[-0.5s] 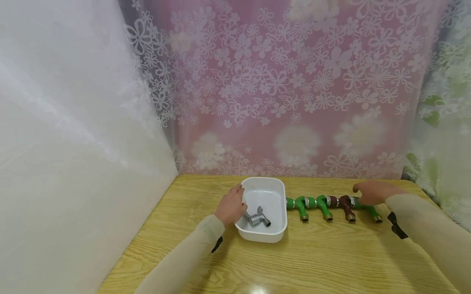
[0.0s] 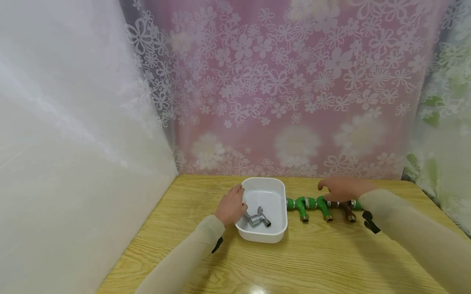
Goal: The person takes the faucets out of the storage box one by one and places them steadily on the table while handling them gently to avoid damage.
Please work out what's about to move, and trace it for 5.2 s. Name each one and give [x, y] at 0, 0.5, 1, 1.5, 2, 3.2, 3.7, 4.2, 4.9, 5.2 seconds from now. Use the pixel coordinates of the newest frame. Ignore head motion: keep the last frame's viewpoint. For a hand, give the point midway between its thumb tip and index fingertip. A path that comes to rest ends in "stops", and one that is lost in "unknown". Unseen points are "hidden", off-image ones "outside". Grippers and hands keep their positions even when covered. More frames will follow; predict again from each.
silver metal faucet: [257, 218] [257, 218] [257, 218] [257, 218] [258, 218] [257, 218] [260, 215] [264, 207] [278, 193] [289, 194]
right hand: [324, 196] [293, 200] [271, 206] [262, 212] [260, 215] [262, 220] [267, 216] [271, 210] [285, 199] [297, 198]

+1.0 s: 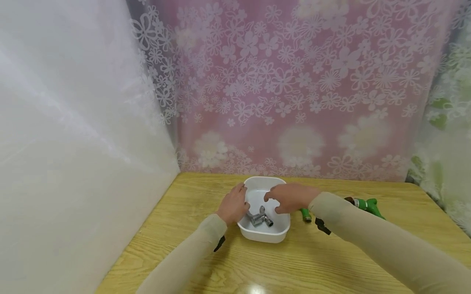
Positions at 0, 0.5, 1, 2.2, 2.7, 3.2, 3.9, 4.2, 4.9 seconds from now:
silver metal faucet: [260, 217] [260, 217] [260, 218] [259, 218] [263, 215] [267, 207] [281, 194] [293, 195] [331, 191]
right hand: [274, 207] [264, 213] [263, 215] [264, 221] [269, 216] [274, 210] [288, 199] [301, 199] [334, 196]

